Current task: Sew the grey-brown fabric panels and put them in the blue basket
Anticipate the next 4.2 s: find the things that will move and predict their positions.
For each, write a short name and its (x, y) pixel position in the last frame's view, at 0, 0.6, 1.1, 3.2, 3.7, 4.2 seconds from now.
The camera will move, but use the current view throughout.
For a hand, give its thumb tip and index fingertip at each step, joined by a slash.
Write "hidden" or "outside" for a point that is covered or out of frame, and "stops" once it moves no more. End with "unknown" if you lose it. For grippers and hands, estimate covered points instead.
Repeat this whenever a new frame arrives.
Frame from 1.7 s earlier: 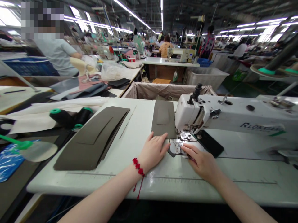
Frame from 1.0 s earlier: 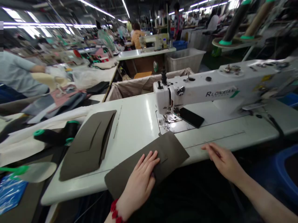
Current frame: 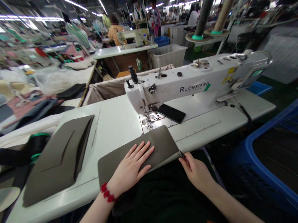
grey-brown fabric panel: (138, 156) (140, 156) (144, 172) hidden hidden (58, 156)
grey-brown fabric panel: hidden hidden hidden (290, 163) (239, 161) (168, 159)
small thread snips: (183, 157) (196, 155) (206, 158) (294, 165) (254, 158) (198, 147)
left hand: (151, 166)/(154, 149) (136, 154)/(131, 138) (125, 161)/(125, 157) unknown
right hand: (181, 161)/(183, 162) (191, 158)/(190, 149) (196, 160)/(192, 154) (285, 169)/(289, 169) unknown

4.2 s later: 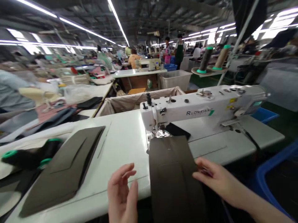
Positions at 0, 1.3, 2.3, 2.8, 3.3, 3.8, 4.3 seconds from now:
grey-brown fabric panel: (173, 181) (147, 164) (146, 162) (144, 154) (144, 149) (142, 138) (139, 130)
small thread snips: (205, 172) (163, 152) stops
left hand: (138, 179)/(134, 165) (153, 165)/(153, 145) (151, 162)/(157, 152) (150, 160)/(156, 151) (150, 159)/(154, 147) (149, 157)/(154, 147) (149, 154)/(152, 145)
right hand: (184, 173)/(186, 174) (168, 151)/(157, 144) stops

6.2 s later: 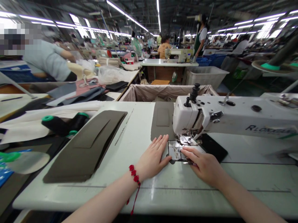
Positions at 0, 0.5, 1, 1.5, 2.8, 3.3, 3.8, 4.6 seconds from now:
grey-brown fabric panel: (162, 120) (145, 179) (157, 187) (155, 195) (155, 191) stops
small thread snips: (189, 162) (197, 168) outside (217, 220) (215, 217) stops
left hand: (171, 157)/(170, 138) (149, 167)/(156, 151) (170, 197)/(182, 179) (202, 217)/(205, 217) (197, 207)/(203, 207) (198, 207)/(203, 208) (198, 207)/(205, 206) (197, 207)/(206, 204)
right hand: (193, 163)/(182, 151) (201, 172)/(191, 160) outside outside outside (223, 220)/outside outside outside

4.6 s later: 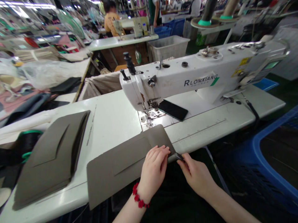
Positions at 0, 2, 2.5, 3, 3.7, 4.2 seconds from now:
grey-brown fabric panel: (130, 162) hidden hidden (48, 157) stops
grey-brown fabric panel: hidden hidden outside outside (139, 158) (140, 146)
small thread snips: (180, 157) hidden outside outside (153, 130) (155, 131)

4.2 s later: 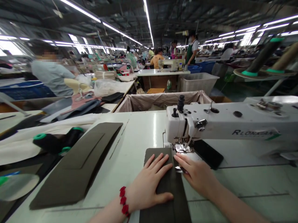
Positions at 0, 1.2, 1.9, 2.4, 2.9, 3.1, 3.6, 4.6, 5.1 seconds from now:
grey-brown fabric panel: (163, 186) (163, 185) (162, 173) (162, 162) (160, 147) (159, 141) (158, 133) (158, 129) (157, 130)
left hand: (172, 200)/(174, 166) (171, 193)/(175, 166) (168, 183)/(175, 168) (166, 176)/(173, 164) (165, 175)/(172, 164) (165, 175)/(172, 163) (166, 172)/(170, 158) (166, 171)/(168, 154) (166, 170)/(166, 151)

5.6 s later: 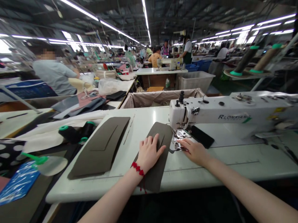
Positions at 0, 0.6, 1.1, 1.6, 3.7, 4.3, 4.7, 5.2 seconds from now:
grey-brown fabric panel: (156, 152) (161, 167) (161, 166) (162, 165) (105, 144) stops
grey-brown fabric panel: hidden hidden hidden hidden outside (166, 170) (169, 159) (169, 159)
small thread snips: (183, 149) (223, 189) (206, 187) (223, 189) outside (181, 147) (182, 150) (182, 150)
left hand: (163, 147)/(159, 137) (175, 180)/(179, 161) unknown
right hand: (185, 149)/(178, 142) (218, 186)/(217, 186) (205, 191)/(206, 193) (220, 192)/(216, 183) outside (186, 150)/(177, 142) stops

